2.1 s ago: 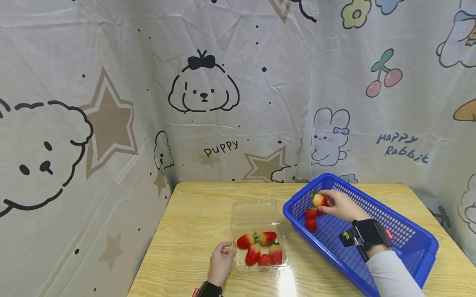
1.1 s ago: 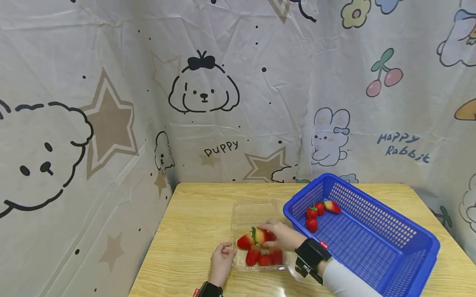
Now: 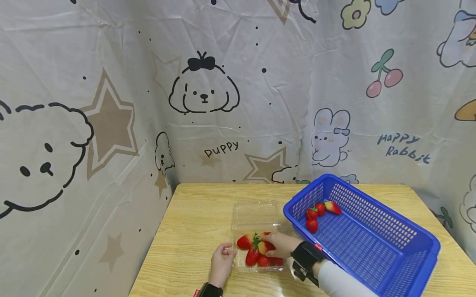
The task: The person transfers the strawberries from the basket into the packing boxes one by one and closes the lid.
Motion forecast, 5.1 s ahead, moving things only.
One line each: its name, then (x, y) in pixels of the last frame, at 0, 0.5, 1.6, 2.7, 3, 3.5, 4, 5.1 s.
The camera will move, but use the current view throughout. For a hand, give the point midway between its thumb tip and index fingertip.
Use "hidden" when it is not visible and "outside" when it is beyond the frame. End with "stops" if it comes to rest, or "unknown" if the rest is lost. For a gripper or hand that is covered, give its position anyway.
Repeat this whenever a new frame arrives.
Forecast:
small red strawberry: (312, 225) hidden (311, 224) (322, 223) (318, 209) (283, 205) (256, 234) (250, 252)
right hand: (258, 244) (264, 204) (299, 218) (310, 222) (305, 209) (272, 204) (246, 233) (242, 252)

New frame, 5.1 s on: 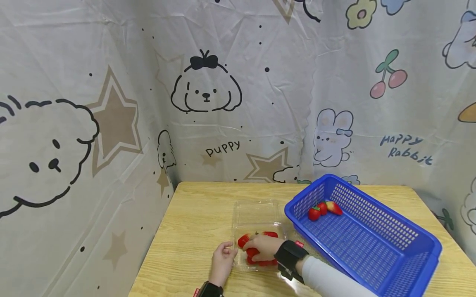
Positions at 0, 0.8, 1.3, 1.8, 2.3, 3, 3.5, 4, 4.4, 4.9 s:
small red strawberry: (251, 252) (243, 261) stops
red strawberry with green leaves: (314, 214) (314, 214) (314, 214) (314, 214) (314, 220) (318, 214) (296, 196) (269, 225) (264, 245) (262, 245)
right hand: (243, 251) (246, 214) (296, 176) (305, 206) (302, 218) (304, 214) (283, 193) (257, 223) (252, 241) (250, 241)

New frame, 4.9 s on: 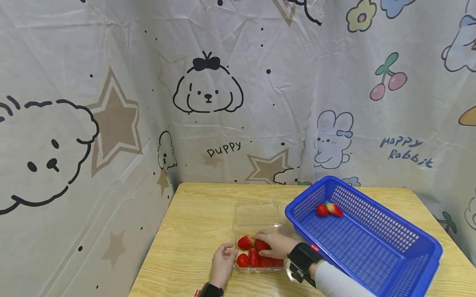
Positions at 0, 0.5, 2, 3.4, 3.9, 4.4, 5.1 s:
small round red strawberry: (322, 210) (322, 210) (322, 210) (320, 218) (311, 196) (274, 203) (259, 244)
right hand: (250, 241) (249, 241) (309, 209) (308, 218) (298, 194) (264, 203) (249, 242)

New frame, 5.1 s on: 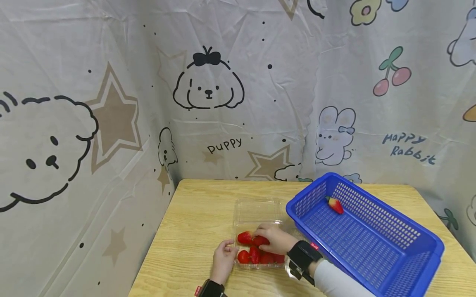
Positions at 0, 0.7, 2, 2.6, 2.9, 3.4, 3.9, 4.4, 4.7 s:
long red and yellow strawberry: (335, 205) (335, 205) (335, 205) (335, 205) (333, 203) (333, 207) (332, 209) (332, 211) (329, 190)
right hand: (250, 239) (251, 237) (311, 179) (323, 204) (323, 206) (324, 207) (323, 209) (323, 210) (318, 189)

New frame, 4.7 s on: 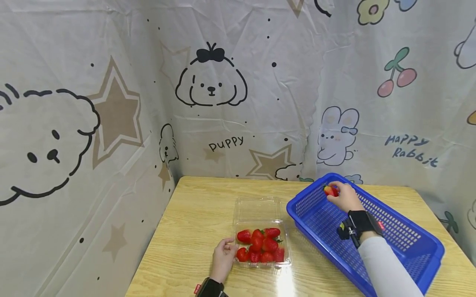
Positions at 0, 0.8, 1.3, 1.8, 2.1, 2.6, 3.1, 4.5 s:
long red and yellow strawberry: (331, 191) (266, 215) (263, 232) (266, 234) stops
right hand: (320, 190) (257, 213) (254, 230) (256, 233) (255, 227) (266, 182) (265, 193) (268, 183)

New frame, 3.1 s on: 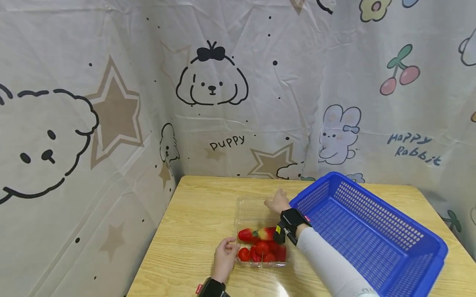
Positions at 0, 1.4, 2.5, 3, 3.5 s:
left hand: (233, 238) (233, 239) (230, 237) (232, 246) (233, 249)
right hand: (267, 192) (269, 182) (280, 234) (281, 243) (283, 253)

